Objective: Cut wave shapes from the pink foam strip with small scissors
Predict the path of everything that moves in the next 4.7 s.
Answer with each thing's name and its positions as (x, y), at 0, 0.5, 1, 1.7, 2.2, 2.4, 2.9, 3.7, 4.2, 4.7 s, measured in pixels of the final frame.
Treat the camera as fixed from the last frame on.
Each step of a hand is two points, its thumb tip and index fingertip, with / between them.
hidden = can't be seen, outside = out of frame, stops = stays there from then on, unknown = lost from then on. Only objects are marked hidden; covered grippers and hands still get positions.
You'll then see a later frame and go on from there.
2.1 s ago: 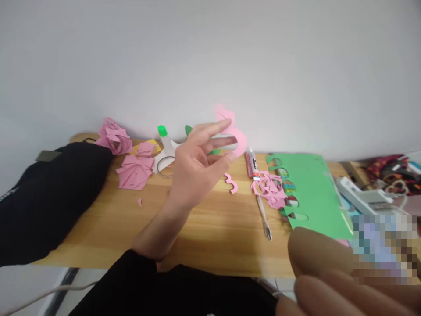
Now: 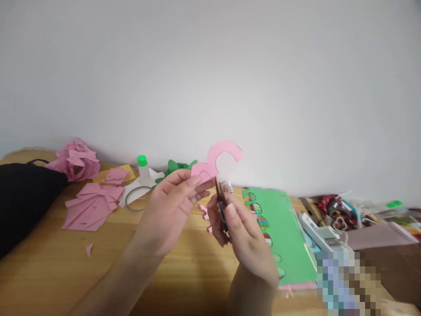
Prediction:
pink wave-shaped foam piece: (212, 162) (222, 172) (222, 173) (222, 173) (221, 175) (220, 175) (221, 179) (222, 183) (220, 186) (220, 189)
small dark scissors: (222, 209) (225, 200) (225, 201) (225, 201) (222, 202) (222, 202) (222, 204) stops
left hand: (200, 176)/(198, 178) (210, 184)/(205, 192) (209, 184)/(207, 192) (209, 184)/(207, 191) (210, 185)/(212, 188) (210, 184)/(212, 188) (209, 184)/(211, 190) stops
right hand: (226, 203)/(208, 209) (230, 197)/(216, 214) (229, 197)/(214, 213) (230, 195)/(217, 214) (226, 199)/(214, 218) (227, 200)/(214, 217) (226, 201)/(216, 219) (225, 204)/(216, 221) (224, 206)/(215, 223) (223, 206)/(216, 225)

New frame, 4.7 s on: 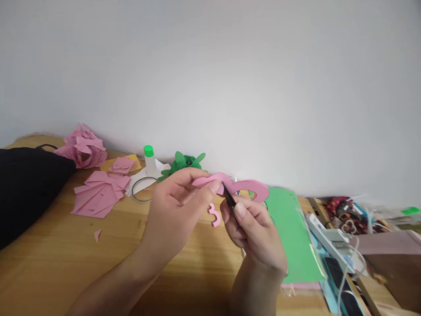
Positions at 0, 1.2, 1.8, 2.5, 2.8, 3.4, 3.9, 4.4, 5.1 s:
pink wave-shaped foam piece: (234, 186) (225, 169) (227, 172) (227, 174) (227, 174) (218, 171) (236, 177) (247, 182) (246, 183)
small dark scissors: (231, 202) (228, 193) (227, 194) (228, 195) (227, 197) (219, 201) (251, 210) stops
left hand: (220, 182)/(222, 187) (214, 175)/(210, 181) (214, 178)/(211, 184) (215, 178)/(211, 183) (214, 177)/(214, 184) (205, 172)/(205, 177) (225, 179)/(226, 185) (239, 188)/(238, 196) (238, 189)/(240, 200)
right hand: (236, 205)/(227, 224) (235, 187)/(219, 205) (236, 189)/(220, 210) (235, 189)/(221, 210) (234, 190)/(220, 212) (228, 201)/(217, 222) (262, 212)/(245, 233) (265, 209)/(248, 231) (261, 207)/(244, 230)

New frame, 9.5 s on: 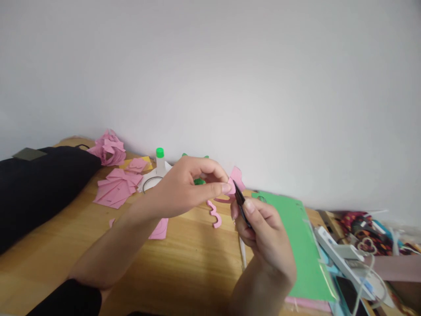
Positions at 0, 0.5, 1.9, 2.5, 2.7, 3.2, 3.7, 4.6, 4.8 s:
pink wave-shaped foam piece: (237, 181) (237, 180) (230, 196) (227, 203) (226, 208) (223, 231) (219, 266) (213, 232) (218, 219)
small dark scissors: (241, 202) (242, 201) (240, 208) (240, 210) (241, 213) (243, 230) (238, 261) (257, 234) (267, 224)
left hand: (234, 186)/(227, 195) (233, 182)/(231, 191) (228, 193)/(227, 205) (228, 195)/(226, 208) (229, 199)/(225, 214) (230, 221)/(225, 236) (225, 257)/(224, 266) (221, 227)/(216, 225) (220, 210)/(220, 210)
right hand: (244, 200)/(235, 221) (245, 199)/(235, 220) (244, 207)/(235, 229) (245, 209)/(235, 230) (246, 212)/(234, 234) (248, 233)/(237, 255) (244, 268)/(230, 279) (244, 224)/(243, 223) (259, 219)/(261, 216)

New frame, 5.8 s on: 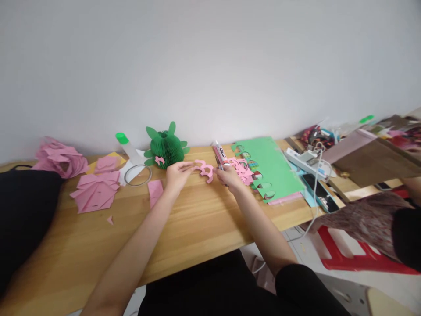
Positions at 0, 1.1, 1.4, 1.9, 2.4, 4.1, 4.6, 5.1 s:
small dark scissors: (220, 165) (219, 171) (217, 172) (216, 172) (215, 173) (215, 168) stops
left hand: (193, 163)/(191, 159) (199, 168)/(197, 165) (199, 168)/(197, 165) (194, 171)/(198, 166) (194, 171)/(198, 166) (156, 192)/(151, 189) (152, 188)/(148, 185) (156, 187)/(153, 182)
right hand: (209, 169)/(210, 168) (210, 175)/(210, 176) (210, 176)/(211, 178) (210, 178)/(211, 178) (210, 178)/(210, 179) (207, 173)/(209, 170) stops

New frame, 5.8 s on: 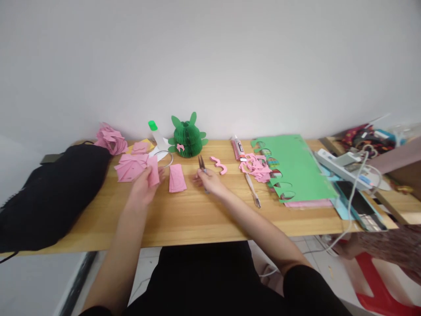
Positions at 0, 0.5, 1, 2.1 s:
small dark scissors: (203, 168) (199, 167) (194, 165) (210, 140)
pink foam strip with traced curves: (153, 170) (160, 164) (170, 155) (162, 114)

